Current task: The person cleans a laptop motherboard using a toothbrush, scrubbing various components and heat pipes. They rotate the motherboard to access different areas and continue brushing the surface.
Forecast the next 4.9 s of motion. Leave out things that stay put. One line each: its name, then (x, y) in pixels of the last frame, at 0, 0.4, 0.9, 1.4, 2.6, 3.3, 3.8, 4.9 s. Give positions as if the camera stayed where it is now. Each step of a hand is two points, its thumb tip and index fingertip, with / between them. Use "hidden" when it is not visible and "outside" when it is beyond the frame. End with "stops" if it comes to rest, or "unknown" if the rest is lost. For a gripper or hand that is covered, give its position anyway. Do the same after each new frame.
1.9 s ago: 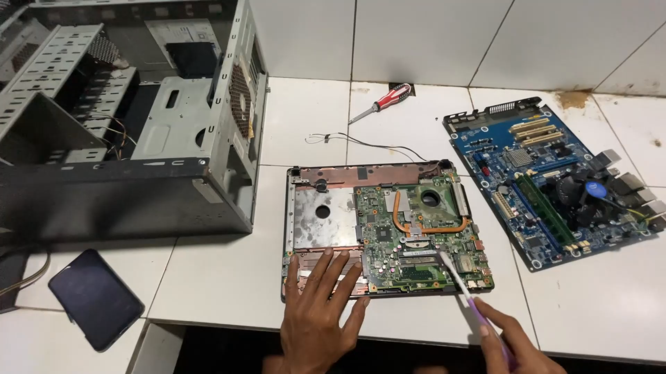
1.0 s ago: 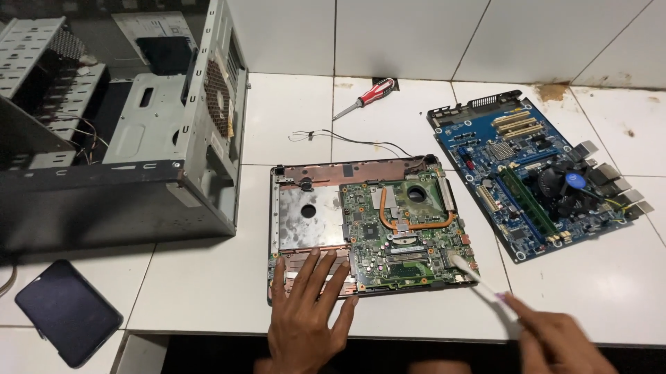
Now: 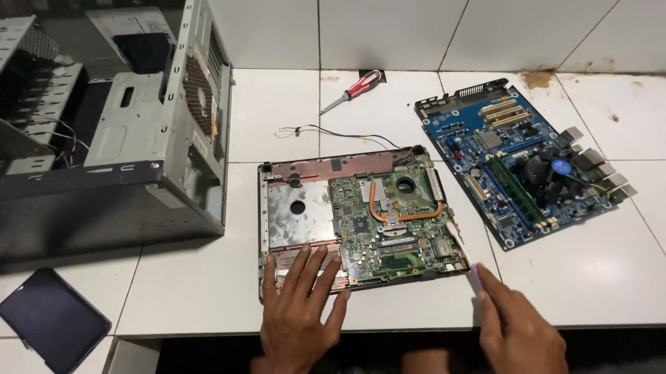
white and purple toothbrush: (471, 266) (478, 253) (469, 298) hidden (486, 304) (493, 281) (498, 282) (326, 300)
laptop base with green motherboard: (360, 222) (361, 221) (348, 221) (345, 221) (357, 225) stops
left hand: (345, 287)/(340, 261) (346, 289)/(339, 261) (327, 288)/(321, 254) (332, 284)/(312, 252) (362, 287)/(335, 265) (367, 285)/(340, 265) (366, 286)/(341, 266) (261, 300)/(257, 275)
right hand: (486, 297)/(482, 264) (490, 283)/(484, 253) (484, 318)/(476, 294) unknown

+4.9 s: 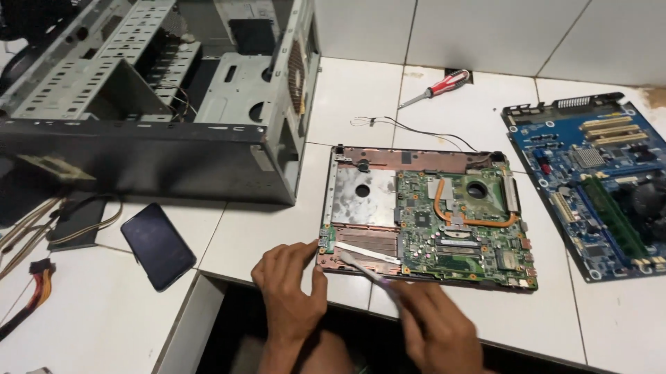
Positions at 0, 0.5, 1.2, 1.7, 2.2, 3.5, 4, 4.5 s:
white and purple toothbrush: (378, 280) (347, 273) (336, 260) (344, 262) (410, 248) (423, 269) (418, 245) (426, 203)
left hand: (317, 266)/(318, 242) (317, 267)/(315, 246) (317, 268)/(313, 240) (318, 268)/(316, 234) (325, 239)/(321, 218) stops
right hand: (402, 301)/(391, 281) (355, 298)/(347, 276) (339, 298)/(334, 268) (351, 295)/(346, 269) (412, 276)/(415, 243) (435, 307)/(428, 267) (437, 279)/(431, 242) (431, 232)/(429, 206)

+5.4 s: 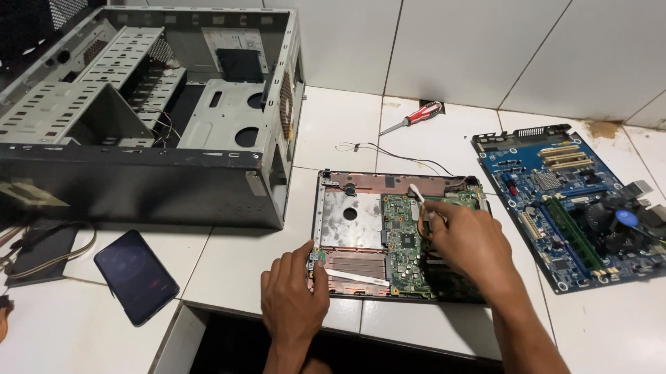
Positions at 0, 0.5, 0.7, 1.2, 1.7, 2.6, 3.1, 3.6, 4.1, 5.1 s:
white and purple toothbrush: (423, 204) (425, 202) (407, 222) (403, 262) (450, 314) (431, 315) (409, 315) (406, 303) (430, 293) (421, 294)
right hand: (438, 225)/(426, 210) (435, 224)/(428, 210) (418, 242)/(412, 225) (417, 296)/(409, 262) (481, 348)/(469, 314) (457, 358)/(439, 321) (419, 355)/(421, 339) (410, 340)/(407, 310) (439, 331)/(432, 305) (439, 332)/(429, 296)

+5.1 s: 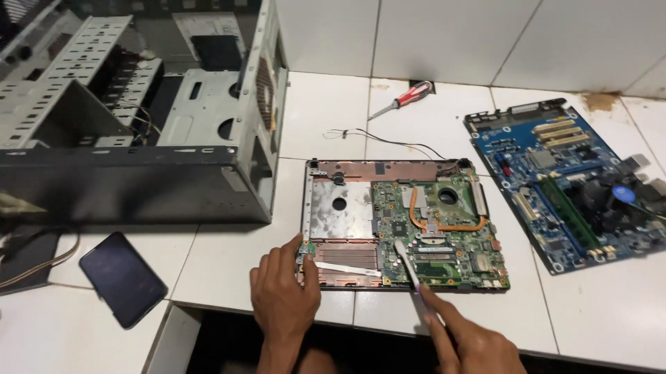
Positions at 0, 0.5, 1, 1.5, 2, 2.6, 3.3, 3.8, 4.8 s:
white and purple toothbrush: (414, 279) (421, 240) (409, 208) (412, 196) (413, 190) (403, 198) (422, 261) (433, 301) (415, 305)
left hand: (307, 255)/(303, 236) (308, 256)/(303, 235) (307, 256)/(303, 237) (306, 256)/(301, 236) (306, 257)/(301, 237) (307, 257)/(301, 237) (308, 256)/(303, 235) (378, 275)/(376, 253) (377, 273)/(376, 248)
right hand: (433, 317)/(423, 281) (431, 283)/(424, 249) (422, 237)/(416, 217) (421, 223)/(420, 209) (424, 207)/(421, 198) (406, 232)/(405, 215) unknown

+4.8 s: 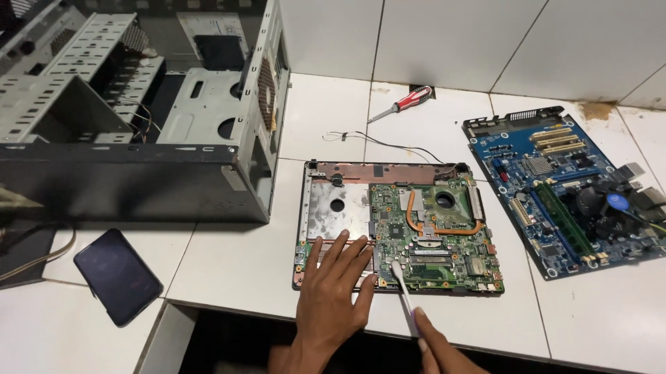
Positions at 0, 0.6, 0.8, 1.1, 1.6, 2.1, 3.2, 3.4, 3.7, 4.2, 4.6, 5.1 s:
white and purple toothbrush: (411, 306) (394, 296) (393, 286) (393, 285) (397, 314) (461, 310) (534, 307) (540, 304) (542, 305) (533, 290) (532, 270) (525, 249)
right hand: (426, 340)/(416, 300) (409, 345)/(403, 301) (402, 324)/(396, 287) (400, 322)/(395, 284) (419, 352)/(412, 314) (505, 344)/(474, 306) (548, 324)/(540, 300) (551, 319)/(545, 297) (578, 327)/(556, 300) (574, 319)/(554, 286) (559, 308)/(544, 273) (550, 280)/(534, 252)

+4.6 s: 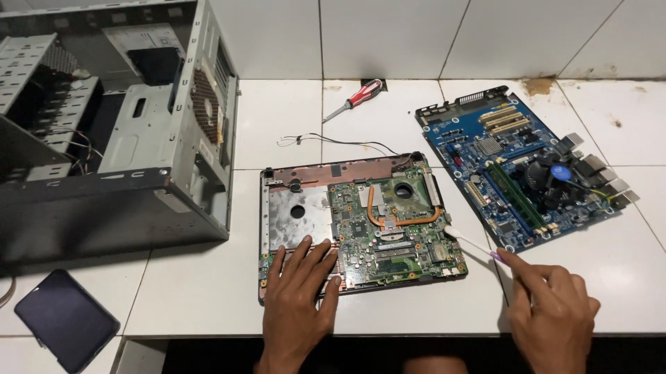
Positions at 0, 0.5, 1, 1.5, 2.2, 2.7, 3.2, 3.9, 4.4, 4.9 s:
white and purple toothbrush: (491, 252) (484, 232) (462, 236) (434, 286) (454, 257) (412, 243) (402, 246) (385, 256) (416, 278) (395, 291)
right hand: (519, 286)/(501, 254) (510, 260)/(492, 235) (493, 259)/(475, 234) (441, 317)/(438, 283) (487, 286)/(463, 255) (443, 248)/(428, 234) (434, 249)/(419, 242) (412, 259)/(400, 251) (443, 294)/(428, 276) (422, 310)/(409, 295)

